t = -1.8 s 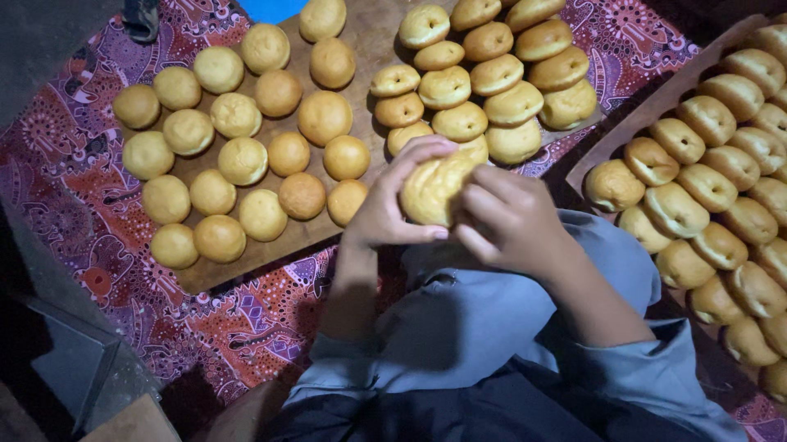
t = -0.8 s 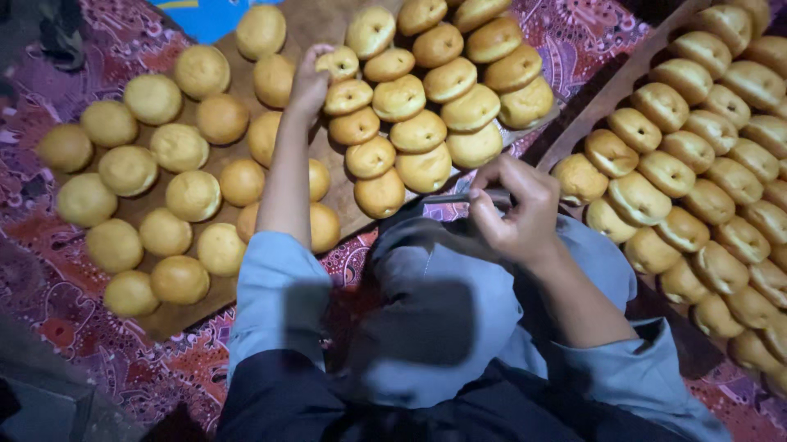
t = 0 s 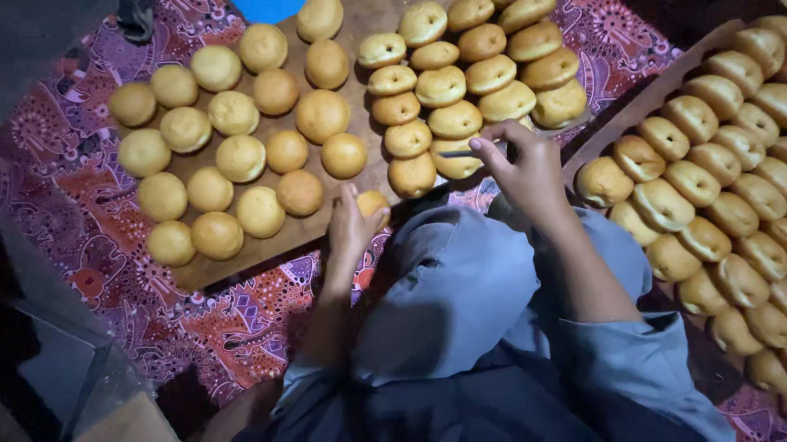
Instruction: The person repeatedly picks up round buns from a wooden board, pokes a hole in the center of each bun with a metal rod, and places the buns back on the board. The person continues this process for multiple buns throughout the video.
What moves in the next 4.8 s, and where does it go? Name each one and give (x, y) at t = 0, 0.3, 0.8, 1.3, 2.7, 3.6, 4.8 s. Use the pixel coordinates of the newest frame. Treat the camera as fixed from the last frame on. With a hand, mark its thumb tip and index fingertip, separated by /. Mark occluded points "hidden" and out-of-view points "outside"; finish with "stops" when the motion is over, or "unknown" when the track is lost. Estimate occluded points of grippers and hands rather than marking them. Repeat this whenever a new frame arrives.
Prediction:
metal rod: (465, 153) (520, 213) (494, 329) (499, 348) hidden hidden (468, 226)
golden round bun: (370, 205) (382, 219) (438, 273) (441, 320) (361, 319) (395, 282) (371, 186)
left hand: (385, 208)/(353, 190) (363, 204)/(362, 188) (406, 247)/(411, 228) (421, 288)/(418, 262) (366, 289)/(372, 276) (380, 261)/(388, 242) (359, 150)/(323, 136)
right hand: (473, 141)/(483, 134) (527, 221)/(547, 220) (522, 333)/(515, 333) (529, 371)/(530, 367) (394, 298)/(399, 306) (426, 252)/(427, 265) (496, 213)/(489, 225)

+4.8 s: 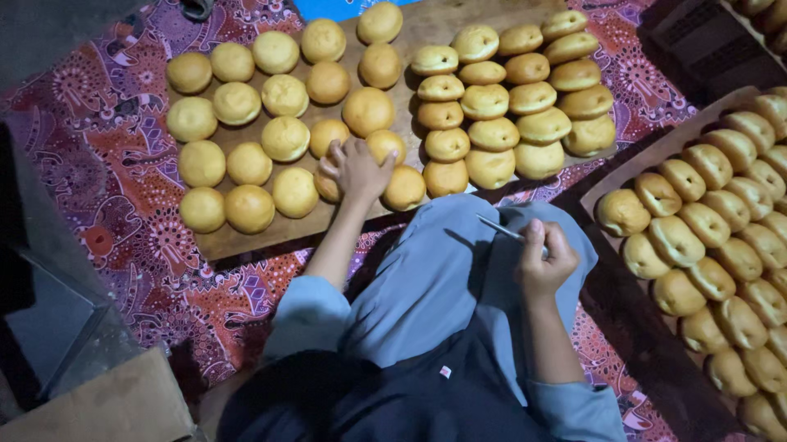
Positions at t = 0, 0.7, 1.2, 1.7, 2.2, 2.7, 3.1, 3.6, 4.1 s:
metal rod: (507, 232) (472, 285) (480, 300) (488, 317) (486, 319) (485, 321) (497, 291) (513, 252) (494, 235)
golden round bun: (384, 149) (430, 246) (449, 276) (441, 276) (456, 289) (457, 306) (460, 298) (408, 190) (405, 169)
left hand: (397, 156)/(364, 139) (410, 237)/(412, 215) (455, 271)/(455, 250) (438, 269)/(443, 251) (455, 281)/(459, 264) (466, 295)/(471, 279) (462, 279)/(466, 263) (411, 218)/(412, 173) (390, 143)/(383, 128)
right hand: (536, 221)/(526, 233) (489, 297)/(495, 295) (484, 297)/(486, 308) (514, 302)/(512, 313) (489, 305)/(488, 316) (491, 298)/(487, 311) (496, 282)/(493, 295) (556, 240)/(543, 257) (518, 223)/(518, 231)

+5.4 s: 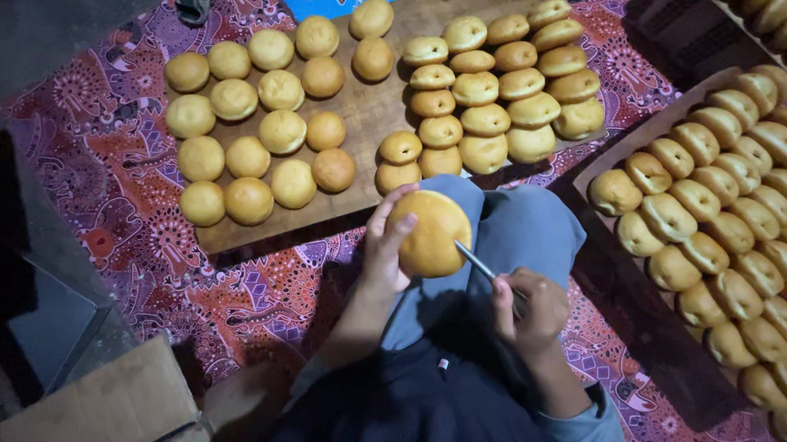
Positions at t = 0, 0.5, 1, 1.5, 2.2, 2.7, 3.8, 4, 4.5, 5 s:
metal rod: (482, 266) (494, 277) (507, 289) (509, 291) hidden hidden (553, 263) (590, 263) (539, 340) (527, 332)
large golden bun: (429, 233) (456, 274) (450, 263) (473, 278) (454, 290) (460, 275) (392, 126) (390, 123) (386, 130) (386, 130)
left hand: (414, 218)/(416, 188) (460, 265)/(462, 232) (454, 253)/(455, 227) (471, 262)/(472, 238) (465, 265)/(470, 243) (466, 258)/(460, 227) (385, 130)/(405, 105) (381, 137)/(388, 95) (406, 327)/(369, 270) (461, 237)/(433, 179)
right hand: (502, 276)/(512, 281) (493, 285)/(500, 291) (537, 269)/(523, 279) (538, 283)/(524, 285) (490, 280)/(485, 288) (503, 257)/(495, 265) (567, 255)/(580, 248) (591, 250)/(607, 233) (509, 350)/(557, 312) (526, 186)/(524, 181)

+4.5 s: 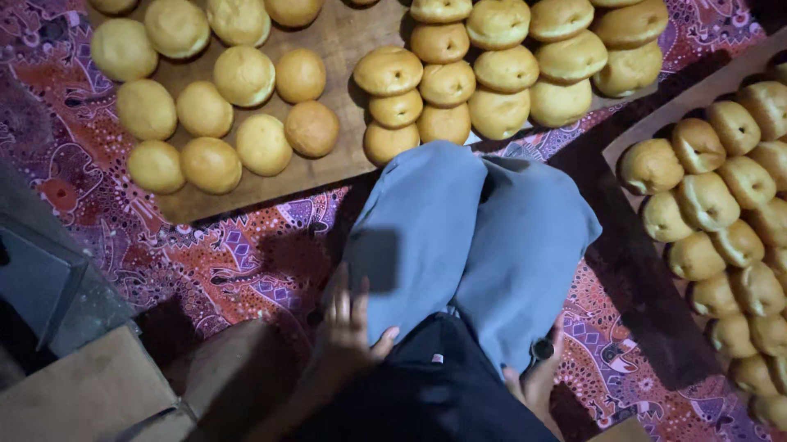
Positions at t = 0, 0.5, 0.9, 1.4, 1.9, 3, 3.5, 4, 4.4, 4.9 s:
metal rod: (541, 350) (529, 343) (518, 336) (617, 373) (525, 320) (480, 357) (491, 353) (504, 349) (490, 302) (474, 250)
golden brown bun: outside outside outside (378, 69) (390, 157) (431, 338) (445, 331) (467, 331) (455, 318) (438, 228)
left hand: (400, 328)/(361, 272) (468, 235)/(441, 166) (423, 241)/(420, 191) unknown
right hand: (507, 357)/(564, 322) (553, 184)/(551, 172) (489, 336)/(524, 317) (592, 355)/(597, 353) (577, 322)/(557, 315) (503, 356)/(507, 363) (498, 331)/(505, 346) (526, 339)/(521, 347) (495, 312)/(495, 323) (508, 236)/(503, 246)

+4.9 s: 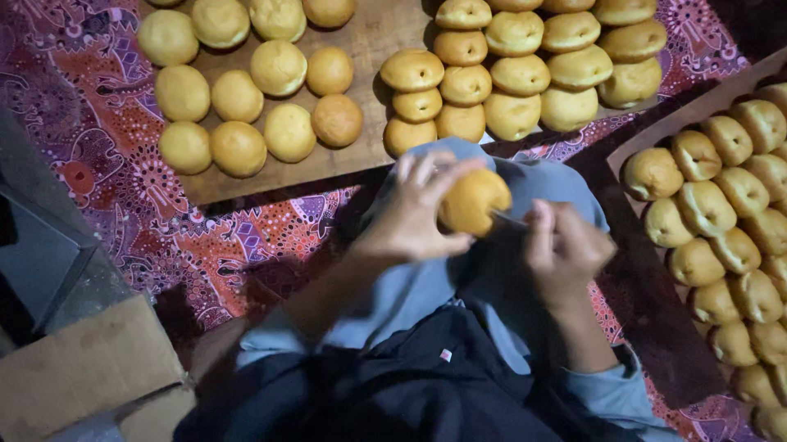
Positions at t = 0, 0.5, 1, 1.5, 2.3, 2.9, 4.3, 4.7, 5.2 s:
metal rod: (510, 220) (548, 184) (557, 181) (554, 168) (550, 248) (547, 321) hidden (542, 219) (526, 207)
golden brown bun: (473, 201) (419, 39) (420, 49) stops
yellow round bun: hidden hidden hidden hidden (504, 298) (509, 301) (510, 240) (431, 46) (418, 14)
left hand: (465, 236)/(474, 159) (407, 38)/(442, 17) unknown
right hand: (546, 205)/(538, 217) (586, 168)/(572, 187) (594, 162)/(580, 179) (580, 164)/(577, 165) (535, 302)/(543, 311) (571, 314)/(554, 317) (554, 222)/(544, 231) (585, 209)/(570, 220) (557, 197)/(548, 208)

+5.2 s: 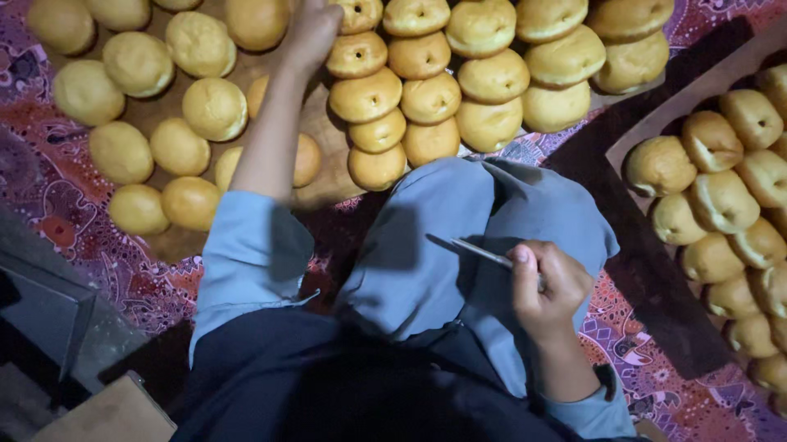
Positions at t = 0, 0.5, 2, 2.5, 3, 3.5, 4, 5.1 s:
metal rod: (492, 257) (496, 264) hidden hidden hidden (500, 403) (555, 341) (511, 355)
orange-brown bun: (304, 160) (300, 168) (441, 363) (433, 365) (456, 372) (378, 290) (343, 178) (345, 206)
small golden bun: (258, 97) (258, 97) (258, 97) (258, 97) (258, 97) (258, 97) (258, 97) (320, 184)
left hand: (331, 17)/(333, 4) (312, 182)/(266, 169) (450, 377)/(448, 340) (451, 380)/(450, 340) (463, 387)/(453, 341) (390, 340)/(389, 265) (333, 200)/(347, 158) (343, 187)/(304, 163)
right hand: (524, 246)/(517, 255) (528, 263)/(522, 264) (480, 378)/(477, 386) (478, 358)/(474, 362) (513, 373)/(502, 365) (545, 400)/(532, 398) (591, 334)/(578, 338) (540, 350)/(537, 352)

